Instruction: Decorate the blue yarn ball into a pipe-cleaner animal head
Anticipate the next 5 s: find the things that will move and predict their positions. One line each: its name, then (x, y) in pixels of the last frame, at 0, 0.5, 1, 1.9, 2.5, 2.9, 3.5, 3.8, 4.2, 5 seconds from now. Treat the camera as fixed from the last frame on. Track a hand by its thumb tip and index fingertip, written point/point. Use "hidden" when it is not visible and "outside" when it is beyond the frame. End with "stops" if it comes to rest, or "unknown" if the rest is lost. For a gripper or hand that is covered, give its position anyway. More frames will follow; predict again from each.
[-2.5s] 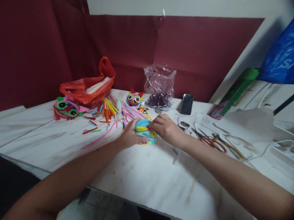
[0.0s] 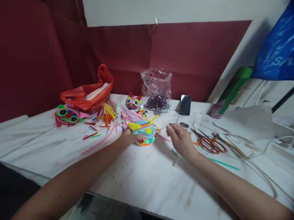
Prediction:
blue pipe-cleaner animal head with yellow ears: (144, 133) (149, 140) (149, 140) (146, 137) (146, 139) (145, 138) (145, 136) (149, 136) stops
left hand: (147, 137)/(144, 125) (150, 147)/(145, 128) (151, 147)/(146, 129) (143, 135)/(143, 128) (144, 137)/(144, 128) (143, 136)/(142, 128) (142, 134)/(143, 129) (142, 127)/(146, 129) (144, 130)/(139, 130) (148, 135)/(148, 127)
right hand: (167, 127)/(169, 134) (161, 142)/(152, 135) (160, 139)/(152, 136) (172, 123)/(171, 124) (170, 122)/(172, 130) (168, 124)/(170, 131) (159, 136)/(158, 128) (155, 145)/(151, 127) (156, 138)/(153, 132) (151, 148)/(157, 128)

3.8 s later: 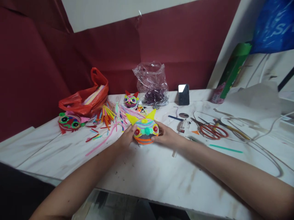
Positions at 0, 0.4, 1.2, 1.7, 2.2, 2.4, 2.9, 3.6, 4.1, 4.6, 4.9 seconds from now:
left hand: (137, 123)/(143, 124) (140, 126)/(137, 127) (143, 130)/(144, 122) (142, 132)/(142, 123) (142, 134)/(139, 119) (143, 135)/(139, 119) (144, 136)/(138, 120) (144, 139)/(141, 120) (143, 133)/(140, 120) (139, 127)/(139, 123) (138, 130)/(140, 125)
right hand: (151, 139)/(148, 122) (152, 132)/(150, 127) (149, 142)/(153, 122) (150, 143)/(149, 125) (152, 140)/(152, 122) (152, 140)/(151, 123) (156, 140)/(150, 126) (157, 131)/(153, 123) (155, 133)/(151, 126) (154, 134)/(153, 122) (154, 133)/(156, 124)

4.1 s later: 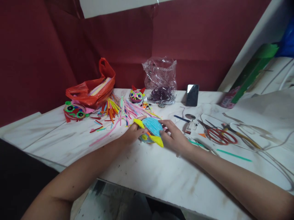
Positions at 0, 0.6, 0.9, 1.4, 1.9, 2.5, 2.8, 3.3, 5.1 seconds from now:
blue pipe-cleaner animal head with yellow ears: (151, 130) (151, 128) (154, 125) (153, 127) (153, 127) (152, 127) (152, 128) (151, 128) (152, 131)
left hand: (148, 130)/(146, 116) (145, 123)/(145, 119) (144, 126)/(146, 121) (147, 130)/(146, 116) (146, 130)/(145, 116) (146, 127)/(140, 124) (146, 125)/(142, 121) (145, 125)/(142, 120) (154, 143)/(151, 122)
right hand: (161, 131)/(157, 123) (160, 132)/(159, 120) (160, 130)/(162, 121) (159, 130)/(165, 130) (158, 130)/(165, 132) (158, 127)/(163, 133) stops

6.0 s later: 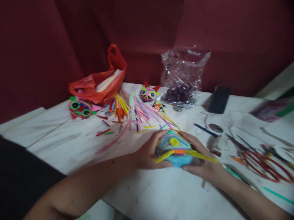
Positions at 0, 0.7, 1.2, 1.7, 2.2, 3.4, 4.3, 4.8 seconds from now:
blue pipe-cleaner animal head with yellow ears: (175, 150) (172, 152) (165, 141) (164, 141) (163, 141) (165, 147) stops
short orange pipe cleaner: hidden hidden hidden hidden (176, 137) (173, 143) (175, 145) (176, 147)
left hand: (171, 167)/(167, 131) (172, 173)/(166, 133) (167, 150)/(158, 127) (165, 150)/(157, 126) (165, 144)/(158, 125) (166, 144)/(162, 130) (166, 143)/(162, 130) (168, 145)/(163, 131)
right hand: (180, 163)/(181, 135) (181, 170)/(179, 134) (174, 114)/(174, 115) (171, 110)/(172, 110) (193, 142)/(184, 139) (184, 153)/(174, 147) (196, 162)/(188, 153) (190, 166)/(181, 153)

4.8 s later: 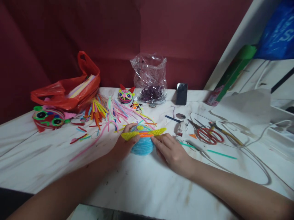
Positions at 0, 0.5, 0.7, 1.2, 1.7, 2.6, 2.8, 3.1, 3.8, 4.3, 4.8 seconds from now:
blue pipe-cleaner animal head with yellow ears: (141, 140) (143, 140) (143, 140) (143, 140) (144, 140) (143, 133) (139, 128) stops
short orange pipe cleaner: (146, 136) (144, 136) (144, 136) (145, 135) (147, 136) (161, 130) (163, 130) (155, 143) (165, 138) (164, 141) (166, 142)
left hand: (140, 135)/(137, 126) (143, 139)/(138, 125) (144, 141)/(138, 125) (142, 137)/(138, 126) (147, 145)/(139, 126) (146, 141)/(137, 122) (143, 139)/(132, 120) (160, 146)/(155, 145) (170, 140)/(164, 139) (168, 139)/(164, 143) (170, 141)/(166, 143)
right hand: (157, 148)/(148, 138) (156, 146)/(151, 139) (157, 146)/(151, 139) (156, 145)/(152, 139) (158, 142)/(152, 136) (161, 131)/(162, 133) (164, 125)/(166, 128) (160, 145)/(162, 147) (233, 129)/(226, 130) (192, 116)/(187, 117) unknown

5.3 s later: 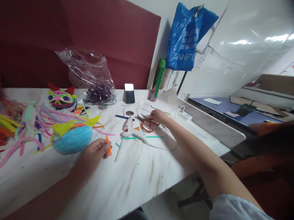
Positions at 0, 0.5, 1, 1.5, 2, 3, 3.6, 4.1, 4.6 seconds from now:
short orange pipe cleaner: (109, 146) (107, 147) (103, 145) (107, 145) (105, 147) (104, 144) stops
small metal scissors: hidden hidden (108, 153) (117, 154) (113, 155) (114, 151) stops
left hand: (112, 143)/(109, 148) (111, 144)/(108, 148) (107, 142)/(102, 142) (107, 142)/(105, 144) (107, 143)/(106, 146) (105, 146)/(100, 139) (105, 145)/(101, 141) (103, 141)/(101, 145) (104, 141)/(101, 146)
right hand: (149, 118)/(150, 116) (138, 110)/(139, 107) (106, 148)/(108, 150) (114, 152)/(111, 151) (111, 152)/(108, 158) (113, 158)/(121, 161) (114, 157)/(119, 162) (114, 157)/(119, 161) (115, 158)/(117, 158)

